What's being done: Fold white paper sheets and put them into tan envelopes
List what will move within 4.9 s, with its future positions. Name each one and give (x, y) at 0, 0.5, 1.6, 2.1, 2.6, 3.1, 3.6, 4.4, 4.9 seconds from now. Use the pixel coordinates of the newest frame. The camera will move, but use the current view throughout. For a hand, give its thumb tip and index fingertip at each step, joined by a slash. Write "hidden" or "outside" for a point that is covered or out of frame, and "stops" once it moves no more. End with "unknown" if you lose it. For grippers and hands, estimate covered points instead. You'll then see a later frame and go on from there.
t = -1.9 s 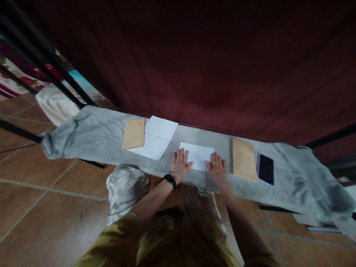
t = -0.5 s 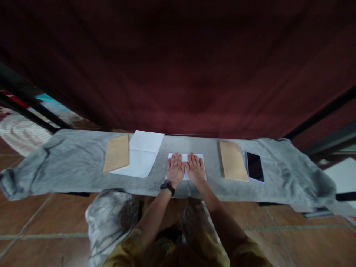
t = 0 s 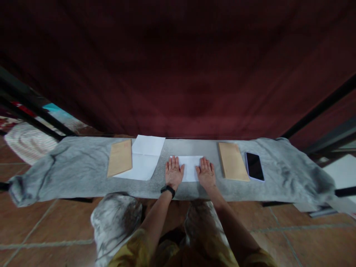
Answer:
left hand: (182, 166)/(177, 158) (181, 167)/(176, 159) (178, 168)/(177, 161) (178, 168)/(177, 161) (188, 169)/(188, 160) (181, 168)/(178, 159) (175, 173)/(170, 164) (191, 172)/(189, 162) (175, 170)/(171, 162)
right hand: (198, 168)/(202, 159) (205, 174)/(207, 164) (205, 175)/(203, 167) (205, 175)/(202, 167) (194, 169)/(192, 162) (193, 168)/(194, 159) (199, 173)/(201, 163) (199, 180)/(200, 170) (199, 180)/(201, 169)

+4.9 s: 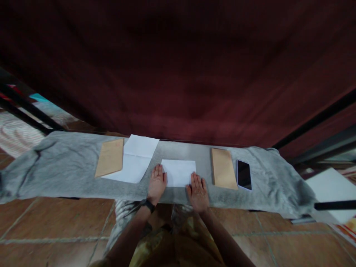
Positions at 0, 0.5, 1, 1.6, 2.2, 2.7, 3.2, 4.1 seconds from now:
folded white paper sheet: (179, 173) (177, 174) (182, 158) (175, 176) stops
left hand: (166, 174)/(163, 165) (163, 175)/(162, 174) (163, 175)/(161, 169) (162, 184)/(160, 172) (173, 176)/(173, 166) (179, 175)/(178, 166) (174, 177)/(177, 166) (165, 182)/(162, 171)
right hand: (189, 187)/(192, 175) (187, 188)/(190, 176) (192, 169)/(187, 162) (185, 181)/(184, 172) (180, 176)/(179, 167) (183, 177)/(183, 168) (176, 172)/(176, 164) (192, 182)/(194, 172)

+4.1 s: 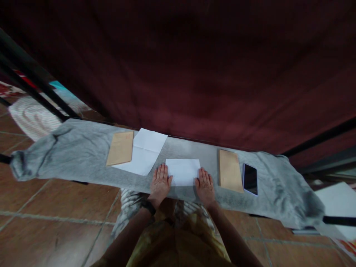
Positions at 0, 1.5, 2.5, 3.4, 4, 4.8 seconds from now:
left hand: (172, 177)/(169, 166) (186, 168)/(186, 158) (170, 198)/(171, 184) (189, 193)/(189, 179) (159, 185)/(158, 173) (168, 181)/(174, 173)
right hand: (198, 180)/(200, 171) (185, 194)/(183, 184) (196, 198)/(194, 186) (200, 177)/(199, 178) (195, 187)/(190, 184) (199, 182)/(196, 181)

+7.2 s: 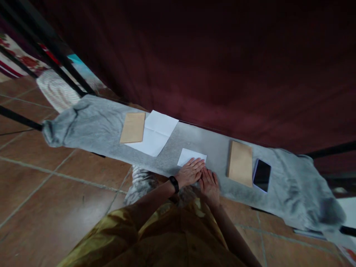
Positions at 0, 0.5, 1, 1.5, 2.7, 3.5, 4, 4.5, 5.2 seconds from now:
left hand: (200, 172)/(205, 164) (202, 163)/(204, 155) (184, 161)/(183, 150) (184, 161)/(183, 150) (199, 166)/(204, 157) (186, 152)/(187, 152) (202, 166)/(205, 159) (204, 166)/(208, 156) (185, 162)/(188, 154)
right hand: (202, 180)/(201, 171) (201, 179)/(201, 169) (204, 171)/(203, 162) (203, 157)/(203, 153) (202, 170)/(202, 162) (200, 171)/(203, 162) (200, 179)/(201, 170) (203, 185)/(202, 173) (202, 185)/(202, 174)

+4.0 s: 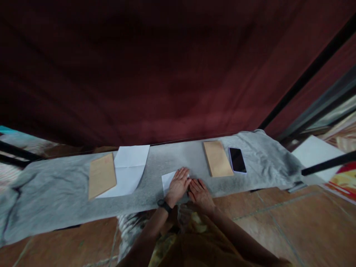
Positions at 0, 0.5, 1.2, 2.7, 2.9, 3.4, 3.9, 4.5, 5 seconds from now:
left hand: (186, 179)/(187, 171) (188, 178)/(188, 167) (169, 184)/(169, 175) (165, 185)/(166, 175) (174, 186)/(174, 176) (176, 188)/(173, 176) (176, 186)/(168, 174) (172, 187)/(167, 175) (167, 190)/(163, 178)
right hand: (190, 193)/(187, 184) (193, 198)/(188, 187) (193, 198)/(188, 188) (185, 185)/(181, 178) (177, 183)/(172, 176) (178, 185)/(175, 176) (180, 189)/(181, 177) (174, 186)/(171, 178) (180, 187)/(181, 175)

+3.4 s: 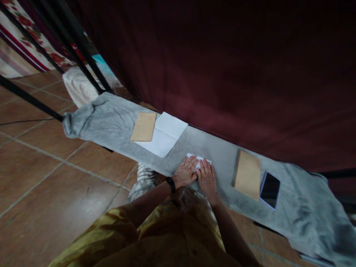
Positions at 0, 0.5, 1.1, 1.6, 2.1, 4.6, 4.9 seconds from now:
tan envelope: (248, 175) (248, 175) (248, 175) (248, 175) (248, 175) (174, 167) (177, 168)
left hand: (197, 173)/(198, 161) (198, 171)/(195, 157) (193, 170)/(194, 158) (188, 169)/(189, 158) (188, 168)/(189, 158) (190, 189)/(187, 194) (188, 186)/(193, 167)
right hand: (199, 172)/(199, 163) (200, 177)/(205, 167) (196, 170)/(196, 162) (201, 174)/(206, 165) (194, 168)/(196, 159) (194, 174)/(190, 173) (200, 176)/(196, 174)

